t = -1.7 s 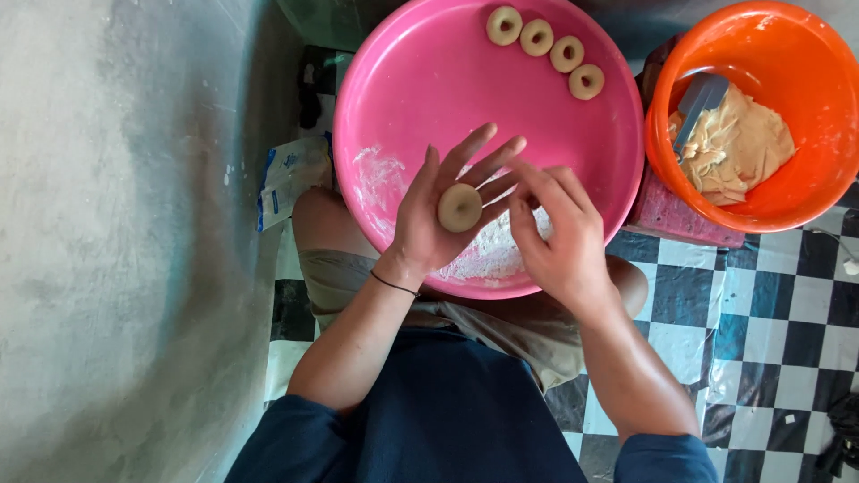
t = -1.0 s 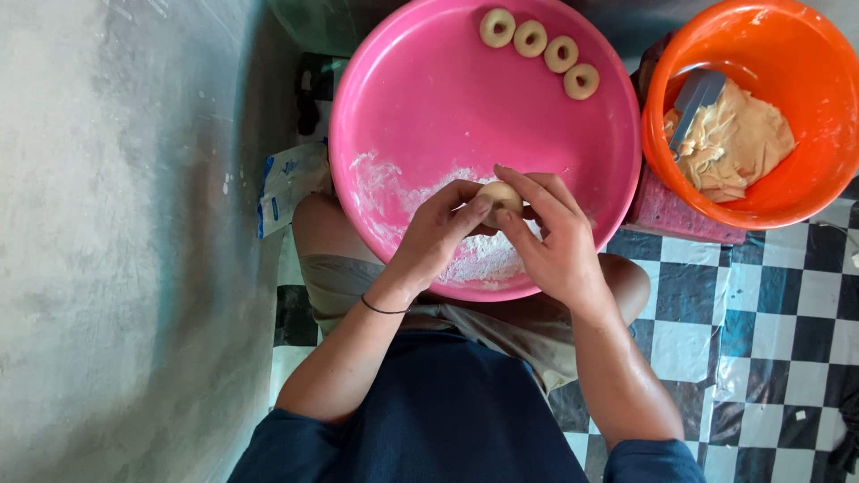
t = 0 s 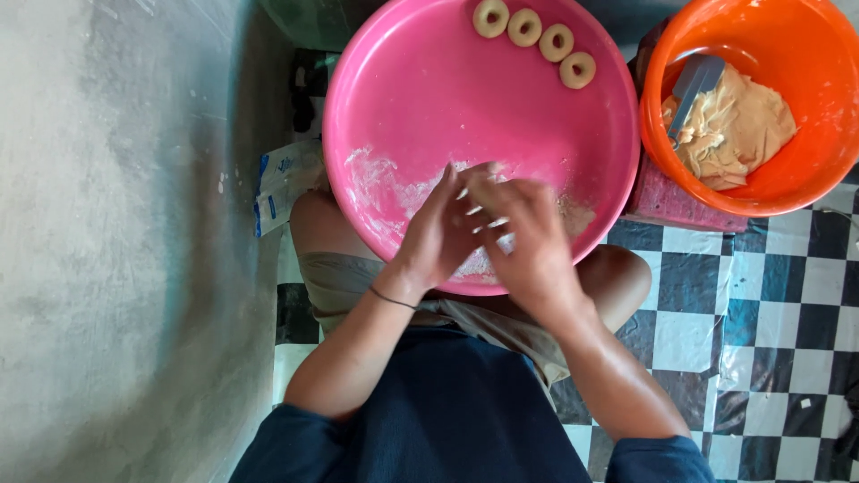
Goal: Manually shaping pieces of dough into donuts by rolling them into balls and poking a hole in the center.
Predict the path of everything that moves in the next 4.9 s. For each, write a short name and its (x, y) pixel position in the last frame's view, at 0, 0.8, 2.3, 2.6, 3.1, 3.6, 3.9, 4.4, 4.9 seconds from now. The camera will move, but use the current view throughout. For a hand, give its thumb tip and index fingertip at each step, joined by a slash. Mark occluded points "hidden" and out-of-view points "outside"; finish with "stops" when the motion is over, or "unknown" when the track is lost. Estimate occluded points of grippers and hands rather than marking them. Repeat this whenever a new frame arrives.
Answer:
ring-shaped dough donut: (489, 199) (468, 202) (462, 211) (465, 207) (468, 205) (454, 201) (462, 213) (469, 204) (468, 216)
left hand: (451, 164)/(494, 166) (464, 161)/(494, 159) (434, 152)/(484, 144) (450, 159)/(493, 130) (467, 172)/(498, 146) (425, 144)/(461, 166) (468, 177)/(488, 124) (462, 168)/(496, 147) (460, 176)/(494, 150)
right hand: (489, 217)/(486, 180) (466, 235)/(468, 205) (477, 233)/(481, 208) (462, 233)/(465, 208) (466, 238)/(463, 207) (472, 237)/(464, 199) (476, 215)/(481, 172) (482, 208)/(496, 169) (463, 220)/(480, 182)

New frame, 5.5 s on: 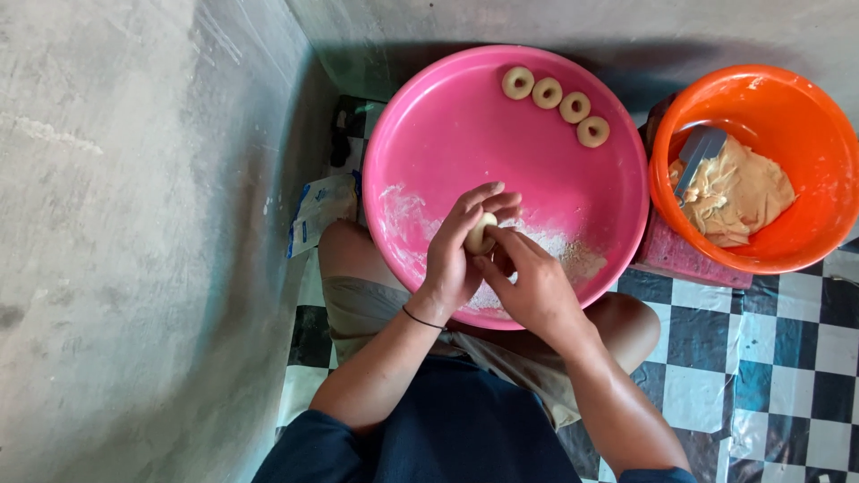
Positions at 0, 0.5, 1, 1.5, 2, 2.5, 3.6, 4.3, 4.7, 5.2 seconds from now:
ring-shaped dough donut: (481, 233) (484, 230) (492, 243) (479, 235) (486, 234) (494, 231) (499, 240) (504, 251) (515, 254) (527, 281)
left hand: (478, 208)/(495, 185) (480, 204)/(499, 205) (486, 206)/(513, 190) (471, 201)/(498, 194) (477, 201)/(509, 205) (486, 199)/(512, 193) (496, 209)/(522, 199) (498, 211)/(525, 196) (537, 306)/(533, 204) (530, 327)/(547, 247)
right hand: (475, 262)/(482, 231) (476, 272)/(479, 235) (491, 251)/(498, 225) (475, 264)/(481, 237) (484, 268)/(484, 237) (495, 274)/(491, 241) (491, 276)/(493, 240) (500, 261)/(511, 229) (564, 250)/(523, 227) (554, 257)/(528, 227)

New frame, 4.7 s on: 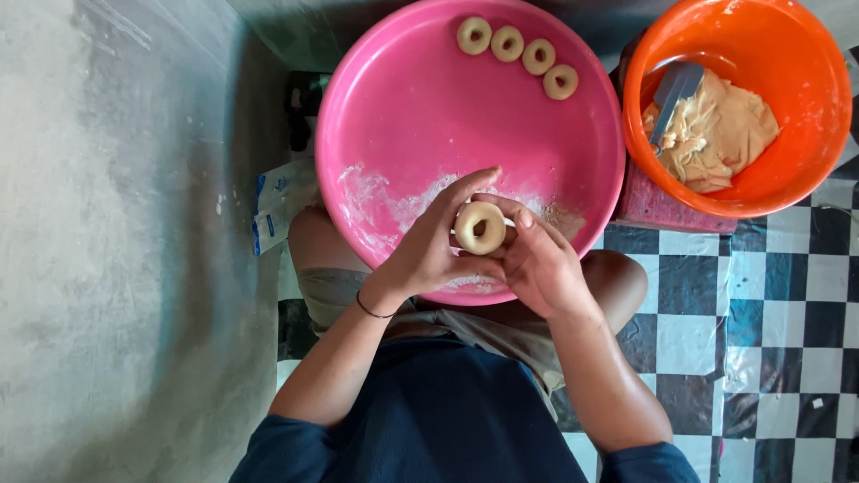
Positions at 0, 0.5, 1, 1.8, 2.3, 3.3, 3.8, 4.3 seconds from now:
ring-shaped dough donut: (479, 227) (494, 253) (495, 252) (490, 253) (491, 255) (487, 251) (489, 251) (487, 244)
left hand: (508, 279)/(492, 170) (502, 301)/(511, 216) (516, 295)/(522, 217) (515, 299)/(517, 219) (516, 294)/(517, 222) (512, 277)/(509, 224) (522, 283)/(515, 224) (516, 275)/(507, 223)
right hand: (529, 217)/(487, 195) (520, 225)/(492, 195) (530, 216)/(512, 177) (530, 223)/(516, 180) (526, 219)/(512, 177) (530, 215)/(509, 179) (530, 221)/(511, 182) (528, 222)/(511, 186)

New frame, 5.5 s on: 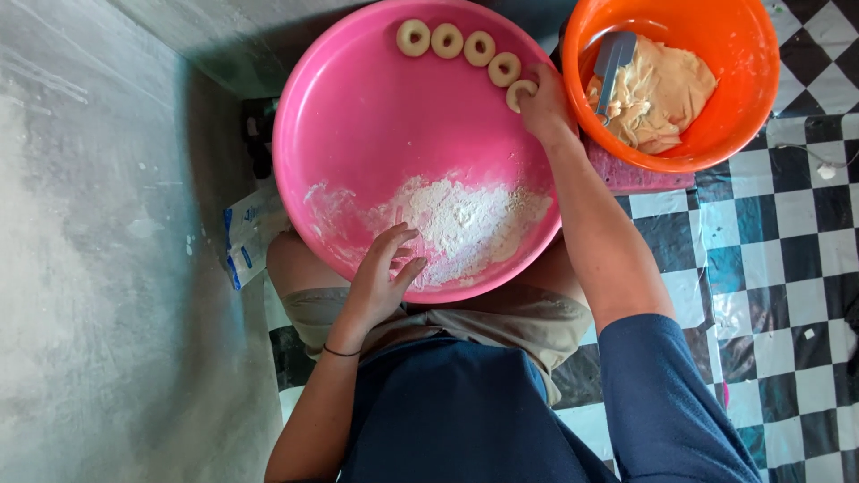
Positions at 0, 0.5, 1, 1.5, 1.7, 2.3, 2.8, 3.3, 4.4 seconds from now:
small ball of dough: hidden hidden hidden hidden (658, 127) (664, 125) (768, 77) hidden (463, 195)
left hand: (425, 264)/(416, 235) (387, 165)/(428, 154) (626, 177)/(650, 136) (614, 179)/(606, 152) (622, 179)/(606, 151) (612, 174)/(607, 149) (630, 178)/(611, 151) (641, 94)/(690, 93) (439, 172)/(465, 147)
right hand: (528, 95)/(530, 72) (412, 245)/(413, 195) (652, 148)/(676, 156) (639, 148)/(648, 145) (657, 143)/(664, 122) (661, 148)/(656, 122) (747, 83)/(749, 66) (639, 143)/(667, 86) (461, 129)/(482, 66)

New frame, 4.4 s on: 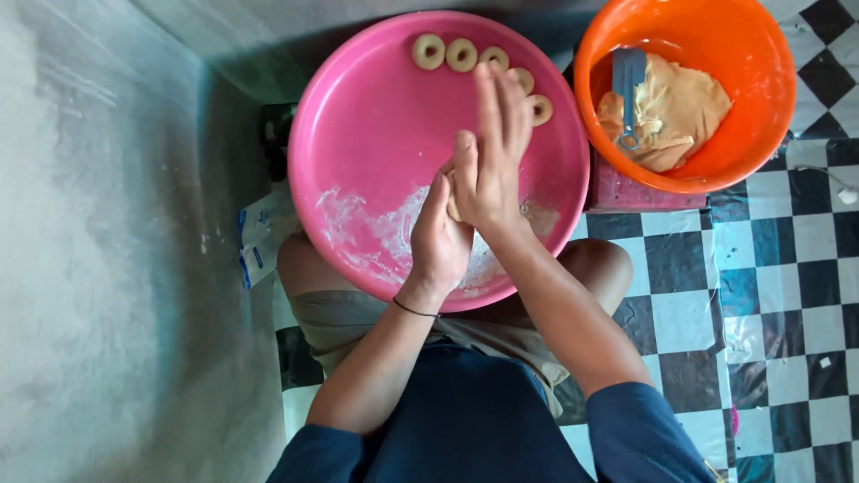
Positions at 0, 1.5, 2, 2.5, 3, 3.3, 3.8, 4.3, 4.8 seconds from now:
small ball of dough: (455, 199) (451, 230) hidden hidden hidden hidden hidden hidden hidden
left hand: (433, 177)/(458, 153) (420, 161)/(452, 168) (451, 186)/(479, 158) (421, 182)/(469, 147) (432, 183)/(467, 170) (428, 185)/(451, 182) (447, 192)/(471, 164) (454, 197)/(491, 181) (443, 190)/(481, 177)
right hand: (452, 134)/(473, 74) (413, 169)/(412, 115) (474, 156)/(479, 96) (407, 213)/(395, 148) (443, 149)/(471, 91) (414, 184)/(400, 130) (453, 202)/(459, 139) (443, 197)/(424, 144) (457, 173)/(473, 115)

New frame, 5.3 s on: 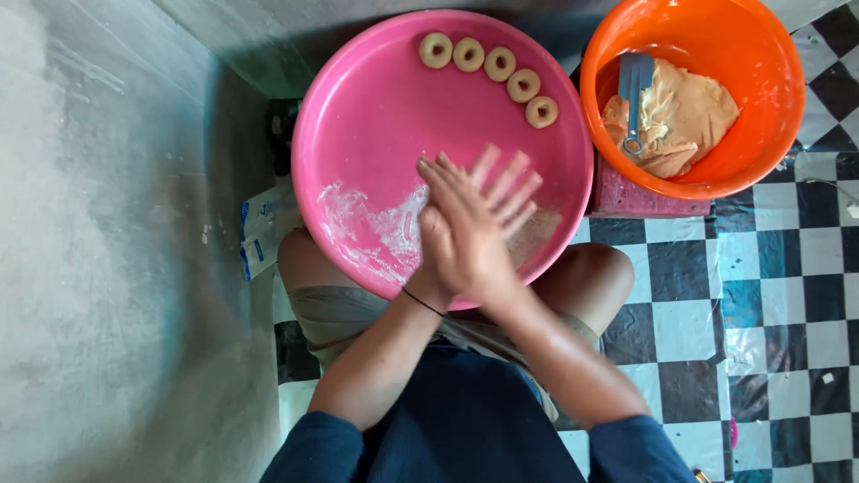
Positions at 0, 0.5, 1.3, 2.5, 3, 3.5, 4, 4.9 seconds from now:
small ball of dough: hidden (503, 214) (533, 214) hidden hidden hidden hidden (492, 212)
left hand: (421, 175)/(494, 147) (491, 187)/(514, 184) (545, 209)/(558, 177) (492, 201)/(523, 170) (439, 185)/(476, 172) (434, 178)/(485, 165) (454, 185)/(480, 172) (480, 189)/(504, 164)
right hand: (425, 217)/(423, 168) (520, 149)/(540, 102) (670, 165)/(672, 144) (483, 199)/(492, 141) (453, 160)/(475, 104) (417, 224)/(410, 155) (477, 161)/(489, 102) (521, 156)/(529, 100)

